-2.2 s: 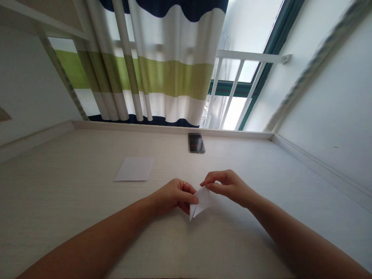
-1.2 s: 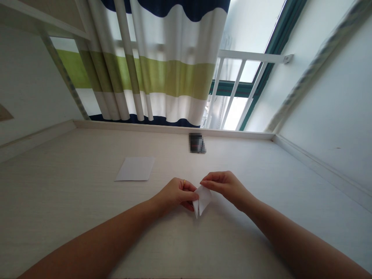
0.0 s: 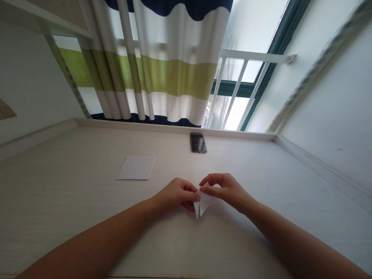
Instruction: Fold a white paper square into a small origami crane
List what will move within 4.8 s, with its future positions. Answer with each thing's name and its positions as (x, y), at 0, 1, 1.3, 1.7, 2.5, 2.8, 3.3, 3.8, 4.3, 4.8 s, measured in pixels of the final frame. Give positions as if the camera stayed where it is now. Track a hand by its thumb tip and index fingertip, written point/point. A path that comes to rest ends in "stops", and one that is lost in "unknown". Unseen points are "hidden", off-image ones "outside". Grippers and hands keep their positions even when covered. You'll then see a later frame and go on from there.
partly folded white origami paper: (203, 201) (204, 204) (203, 204) (205, 203) (205, 200) (205, 198) (203, 199) (196, 190) (195, 180) (195, 184)
left hand: (204, 199)/(202, 198) (203, 204)/(202, 202) (203, 202)/(200, 200) (203, 203)/(203, 196) (202, 205)/(203, 191) (201, 204)/(203, 189) (203, 196)/(202, 190) (199, 184)/(197, 181) (197, 178)/(195, 175) (198, 181)/(198, 178)
right hand: (201, 186)/(200, 188) (203, 184)/(206, 195) (200, 188)/(201, 194) (200, 190)/(203, 195) (202, 187)/(204, 192) (204, 184)/(205, 189) (201, 186)/(203, 191) (199, 183)/(201, 187) (203, 179)/(196, 179) (200, 183)/(197, 182)

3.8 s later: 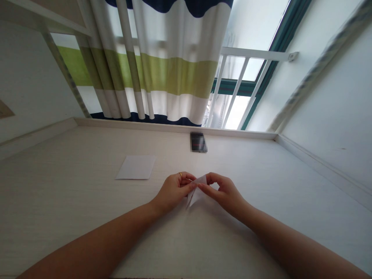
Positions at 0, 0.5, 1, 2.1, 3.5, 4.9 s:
partly folded white origami paper: (196, 190) (196, 180) (195, 184) (197, 184) (199, 184) (196, 185)
left hand: (200, 184)/(198, 180) (197, 178)/(196, 175) (199, 181)/(198, 178) (200, 189)/(199, 177) (201, 200)/(202, 175) (203, 188)/(201, 183)
right hand: (199, 183)/(201, 187) (203, 179)/(196, 179) (201, 183)/(198, 182) (200, 182)/(203, 182) (203, 179)/(205, 180) (200, 181)/(202, 184)

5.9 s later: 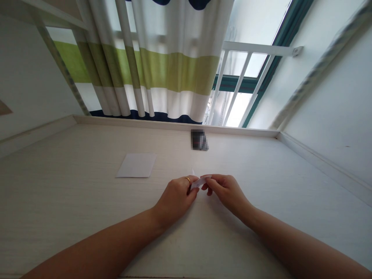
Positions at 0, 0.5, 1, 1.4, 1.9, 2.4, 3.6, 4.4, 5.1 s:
partly folded white origami paper: (199, 183) (200, 185) (198, 187) (199, 189) (199, 193) (199, 194) (198, 196) (198, 199) (199, 199)
left hand: (197, 188)/(204, 186) (198, 190)/(204, 184) (203, 192)/(203, 184) (206, 194)/(206, 187) (206, 191)/(202, 191) (207, 191)/(204, 196) (206, 195)/(202, 198) (206, 202)/(202, 203) (207, 201)/(203, 204)
right hand: (208, 180)/(202, 188) (211, 180)/(202, 184) (207, 176)/(202, 174) (205, 178)/(204, 184) (203, 179)/(204, 188) (204, 178)/(203, 183) (207, 172)/(205, 177) (211, 179)/(210, 181) (217, 169)/(220, 174)

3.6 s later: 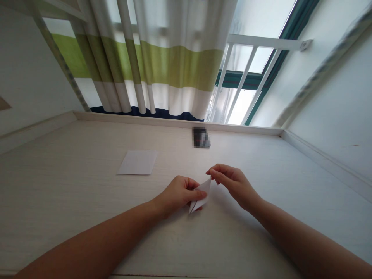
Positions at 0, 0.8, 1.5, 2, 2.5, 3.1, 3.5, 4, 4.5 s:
left hand: (210, 194)/(205, 197) (210, 201)/(206, 202) (210, 200)/(207, 203) (211, 197)/(206, 199) (209, 201)/(205, 202) (207, 202)/(203, 186) (201, 196)/(200, 183) (200, 193)/(202, 183) (201, 193)/(201, 195)
right hand: (211, 170)/(208, 176) (215, 177)/(214, 180) (221, 167)/(224, 172) (206, 183)/(212, 192) (208, 183)/(215, 194) (202, 190)/(209, 196) (203, 185)/(212, 194) (204, 185)/(211, 194) (205, 186)/(210, 190)

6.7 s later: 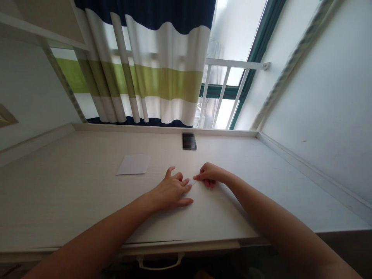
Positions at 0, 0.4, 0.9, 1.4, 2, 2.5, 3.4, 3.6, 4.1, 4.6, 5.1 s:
left hand: (193, 200)/(193, 188) (192, 199)/(195, 189) (185, 194)/(191, 190) (174, 191)/(182, 193) (178, 184)/(185, 181) (176, 188)/(186, 186) (184, 179)/(183, 178) (189, 181)/(186, 178) (188, 181)/(188, 176) (187, 180)/(186, 180) (184, 180)/(185, 182)
right hand: (192, 178)/(204, 181) (189, 185)/(204, 186) (190, 183)/(205, 185) (194, 181)/(203, 181) (194, 182)/(203, 180) (195, 181)/(203, 180) (195, 181)/(203, 181) (192, 179)/(202, 181) (193, 180)/(191, 182) (190, 181)/(188, 182) (191, 180)/(188, 183)

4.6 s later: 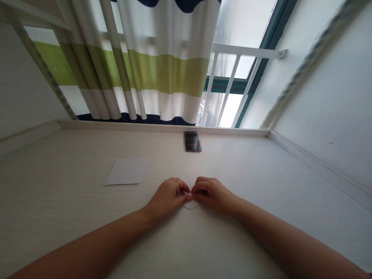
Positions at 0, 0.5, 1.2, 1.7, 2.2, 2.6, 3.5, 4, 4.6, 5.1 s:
left hand: (192, 195)/(190, 194) (187, 195)/(188, 197) (182, 195)/(186, 200) (184, 196)/(184, 202) (186, 196)/(183, 202) (182, 197)/(185, 200) (180, 195)/(185, 195) (185, 198)/(184, 200) (182, 196)/(187, 197) (186, 197)/(184, 202)
right hand: (195, 195)/(192, 197) (196, 195)/(192, 198) (197, 199)/(190, 202) (198, 200)/(191, 204) (198, 200)/(193, 205) (197, 200)/(195, 206) stops

